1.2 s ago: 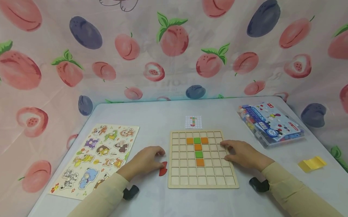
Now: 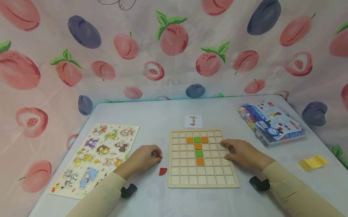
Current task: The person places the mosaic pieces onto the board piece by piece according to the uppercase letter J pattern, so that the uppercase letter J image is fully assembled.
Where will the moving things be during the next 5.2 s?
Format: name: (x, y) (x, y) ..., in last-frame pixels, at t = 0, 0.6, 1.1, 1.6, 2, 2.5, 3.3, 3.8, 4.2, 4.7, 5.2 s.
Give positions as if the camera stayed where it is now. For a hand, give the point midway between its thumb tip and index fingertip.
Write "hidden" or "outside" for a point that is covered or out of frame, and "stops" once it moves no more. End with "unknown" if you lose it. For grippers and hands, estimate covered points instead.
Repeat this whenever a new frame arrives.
red quarter-circle mosaic piece: (160, 158) (159, 160) (160, 161) (161, 160) (165, 159) (175, 158) (189, 161) (195, 166) (198, 169) stops
left hand: (161, 157) (160, 158) (161, 161) (161, 160) (166, 159) (176, 159) (190, 162) (196, 165) (199, 168) stops

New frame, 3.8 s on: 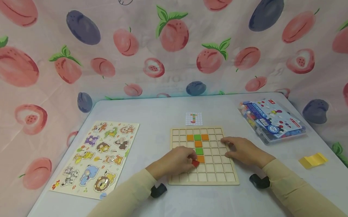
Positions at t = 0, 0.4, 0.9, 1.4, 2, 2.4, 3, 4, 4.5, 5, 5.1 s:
red quarter-circle mosaic piece: (195, 163) (198, 166) (200, 167) stops
left hand: (196, 163) (199, 166) (201, 167) (201, 166) (202, 167) (201, 167) (193, 161) (172, 162) (168, 164) (166, 166) (165, 166)

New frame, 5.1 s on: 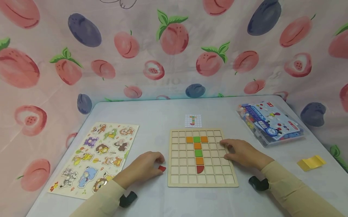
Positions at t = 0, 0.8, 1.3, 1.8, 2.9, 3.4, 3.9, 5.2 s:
red quarter-circle mosaic piece: (162, 169) (160, 168) (160, 168) (161, 166) (182, 164) (188, 164) (190, 166) (192, 169)
left hand: (164, 167) (163, 168) (164, 168) (164, 166) (185, 165) (192, 165) (193, 166) (193, 169)

